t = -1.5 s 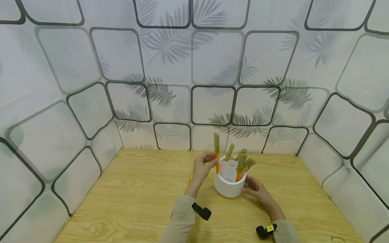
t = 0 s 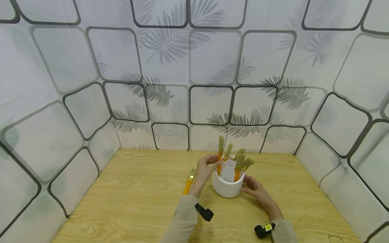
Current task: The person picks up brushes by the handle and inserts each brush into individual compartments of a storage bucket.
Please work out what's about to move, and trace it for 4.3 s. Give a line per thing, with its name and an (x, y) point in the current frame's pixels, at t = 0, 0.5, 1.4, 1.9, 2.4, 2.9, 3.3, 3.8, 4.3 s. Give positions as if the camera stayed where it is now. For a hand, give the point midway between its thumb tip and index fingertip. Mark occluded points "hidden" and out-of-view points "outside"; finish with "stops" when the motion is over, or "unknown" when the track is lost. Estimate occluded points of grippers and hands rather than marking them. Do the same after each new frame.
orange-handled paintbrush: (220, 156) (219, 164) (215, 161) stops
left hand: (220, 159) (218, 159) (211, 159) (207, 161) (204, 164) (201, 167) (198, 168) (196, 171) (194, 173)

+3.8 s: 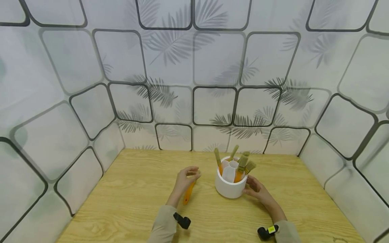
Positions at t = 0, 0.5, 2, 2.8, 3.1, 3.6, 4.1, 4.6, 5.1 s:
left hand: (199, 171) (197, 173) (194, 180) (192, 183) stops

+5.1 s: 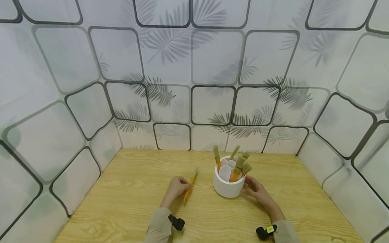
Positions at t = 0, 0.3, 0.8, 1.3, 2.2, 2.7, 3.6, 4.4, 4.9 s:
orange-handled paintbrush: (190, 186) (191, 185) (191, 182) (192, 180) (195, 179) (197, 178) (200, 176) (202, 171) (204, 166)
left hand: (191, 185) (191, 183) (191, 181) (192, 179) (194, 179) (197, 178) (200, 176) (202, 172) (203, 168)

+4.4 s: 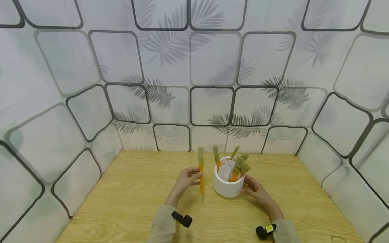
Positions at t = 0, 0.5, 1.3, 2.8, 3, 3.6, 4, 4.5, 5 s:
orange-handled paintbrush: (201, 171) (203, 166) (207, 161) (210, 156) (210, 156) (214, 156) (215, 155) (217, 156) (219, 158)
left hand: (202, 172) (203, 168) (207, 163) (211, 158) (211, 158) (213, 158) (215, 157) (217, 159) (218, 160)

